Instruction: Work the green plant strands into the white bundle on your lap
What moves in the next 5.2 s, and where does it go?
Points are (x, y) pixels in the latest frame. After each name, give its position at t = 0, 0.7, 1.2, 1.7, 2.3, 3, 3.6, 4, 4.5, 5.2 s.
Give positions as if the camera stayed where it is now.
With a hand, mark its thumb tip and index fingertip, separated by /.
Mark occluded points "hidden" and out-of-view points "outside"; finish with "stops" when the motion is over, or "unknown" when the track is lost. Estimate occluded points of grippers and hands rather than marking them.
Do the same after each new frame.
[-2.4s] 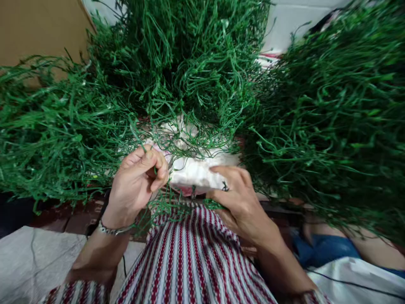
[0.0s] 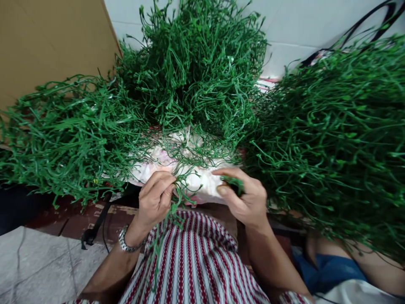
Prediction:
tangled green plant strands: (172, 207) (175, 209) (170, 227) (162, 210) (172, 201) (167, 204) (169, 196) (168, 198) (167, 204) (171, 218)
small bunch of green sprigs: (233, 183) (198, 191) (191, 230) (217, 194) (191, 193) (185, 197) (180, 208) (180, 211) (191, 196) (195, 218)
left hand: (171, 185)/(178, 181) (186, 190)/(185, 194) (181, 224)/(168, 237) (169, 196)/(166, 201) (177, 185)/(177, 186) (172, 189)/(173, 187) (174, 183)/(173, 187) (174, 183)/(172, 188) (178, 190)/(179, 189) (182, 204)/(181, 215)
right hand: (215, 185)/(212, 176) (191, 191)/(189, 188) (196, 223)/(195, 231) (206, 195)/(204, 194) (182, 194)/(183, 188) (185, 197)/(180, 194) (181, 206)/(181, 211) (180, 210)/(181, 215) (185, 199)/(188, 204) (202, 219)/(203, 225)

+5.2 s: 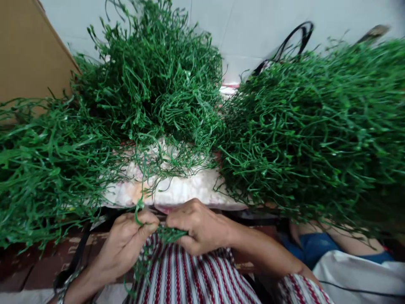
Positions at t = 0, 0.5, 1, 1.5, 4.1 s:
tangled green plant strands: (144, 241) (139, 234) (144, 232) (145, 237) (145, 216)
small bunch of green sprigs: (171, 234) (176, 212) (173, 212) (176, 228) hidden
left hand: (156, 222)/(156, 233) (156, 212)/(148, 229) (160, 210)/(157, 224) (160, 216)/(159, 229) (155, 190)/(159, 193)
right hand: (178, 233)/(180, 239) (166, 223)/(173, 226) (161, 225)/(163, 215) (169, 231)/(176, 237) unknown

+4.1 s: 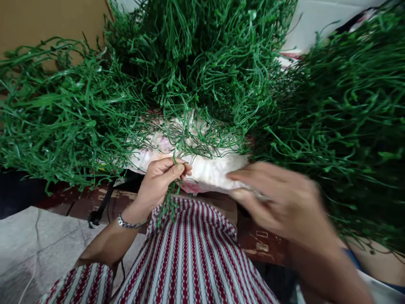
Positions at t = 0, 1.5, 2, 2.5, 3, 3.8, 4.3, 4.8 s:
tangled green plant strands: (172, 187) (177, 181) (185, 172) (195, 173) (198, 180) (196, 192) (195, 205) (201, 199)
left hand: (184, 164)/(188, 167) (168, 193)/(178, 183) (185, 172)/(182, 173) (188, 177)/(191, 179) (192, 179)/(196, 182) (192, 191)/(191, 199) (184, 200)/(176, 211) (173, 199)/(168, 211)

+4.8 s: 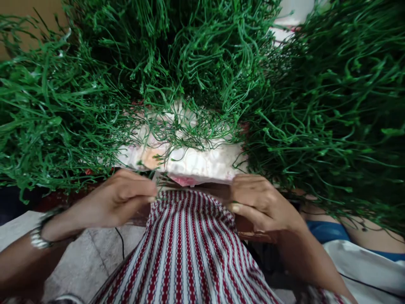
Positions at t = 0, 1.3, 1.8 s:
tangled green plant strands: (190, 193) (179, 175) (180, 184)
left hand: (160, 194)/(156, 208) (174, 164)/(173, 168) (175, 183)/(167, 193)
right hand: (220, 212)/(231, 216) (179, 182)/(183, 189) (183, 190)/(188, 198)

